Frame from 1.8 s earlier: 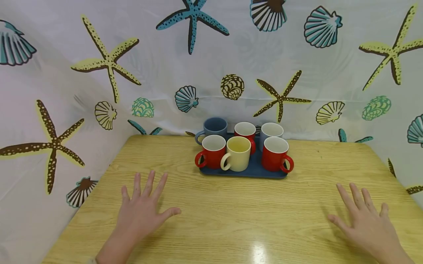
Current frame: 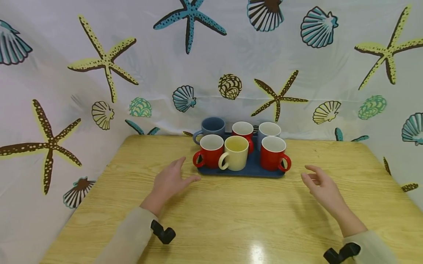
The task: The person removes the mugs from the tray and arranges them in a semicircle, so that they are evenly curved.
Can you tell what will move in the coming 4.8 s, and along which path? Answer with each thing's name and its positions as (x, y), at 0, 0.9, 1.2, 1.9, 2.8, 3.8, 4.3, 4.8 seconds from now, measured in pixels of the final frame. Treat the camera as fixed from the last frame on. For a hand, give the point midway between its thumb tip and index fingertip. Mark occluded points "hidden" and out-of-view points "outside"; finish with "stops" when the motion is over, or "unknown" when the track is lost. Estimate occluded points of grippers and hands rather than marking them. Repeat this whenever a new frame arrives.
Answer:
red mug with white interior: (273, 153) (273, 153) (273, 153) (273, 153) (272, 154) (275, 157) (285, 158) (296, 165)
left hand: (184, 163) (193, 160) stops
right hand: (283, 166) (275, 160) (274, 157) (269, 157) (267, 158) (271, 161) (280, 165) (293, 173)

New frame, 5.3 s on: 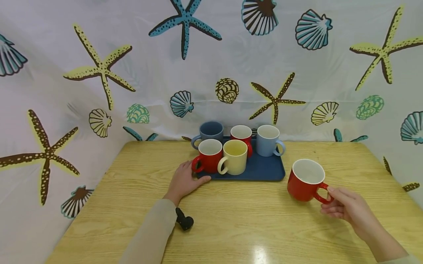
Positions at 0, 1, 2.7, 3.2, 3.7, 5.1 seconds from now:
red mug with white interior: (306, 180) (315, 211) hidden (296, 242) stops
right hand: (304, 188) (316, 217) unknown

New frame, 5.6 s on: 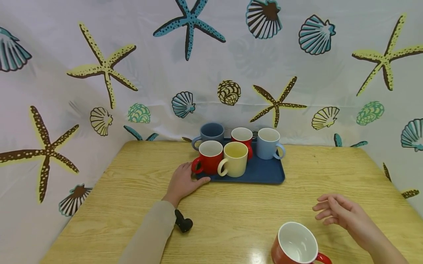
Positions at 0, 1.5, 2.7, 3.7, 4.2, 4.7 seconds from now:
right hand: (301, 193) (276, 165) (271, 153) (264, 147) stops

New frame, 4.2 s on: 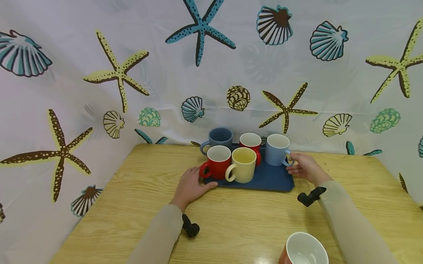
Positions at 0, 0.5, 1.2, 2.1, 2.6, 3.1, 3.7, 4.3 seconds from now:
light blue mug: (277, 150) (277, 151) (279, 157) (288, 165) (290, 172) (290, 180) (287, 194) (290, 207)
right hand: (270, 154) (272, 155) (275, 161) (285, 169) (289, 176) (290, 183) (289, 194) (295, 209)

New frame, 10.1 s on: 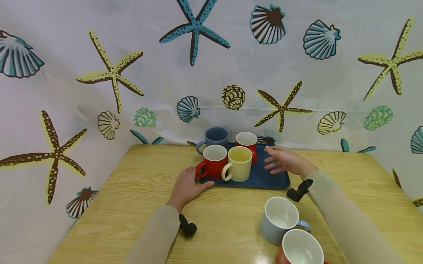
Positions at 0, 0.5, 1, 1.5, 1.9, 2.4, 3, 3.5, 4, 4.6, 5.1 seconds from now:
red mug with white interior: (247, 144) (247, 144) (247, 144) (247, 145) (247, 146) (253, 149) (258, 154) (261, 157) (266, 157) (270, 164) (266, 174)
right hand: (249, 147) (242, 147) (239, 147) (238, 148) (238, 149) (245, 150) (254, 154) (257, 155) (263, 156) (268, 162) (269, 172)

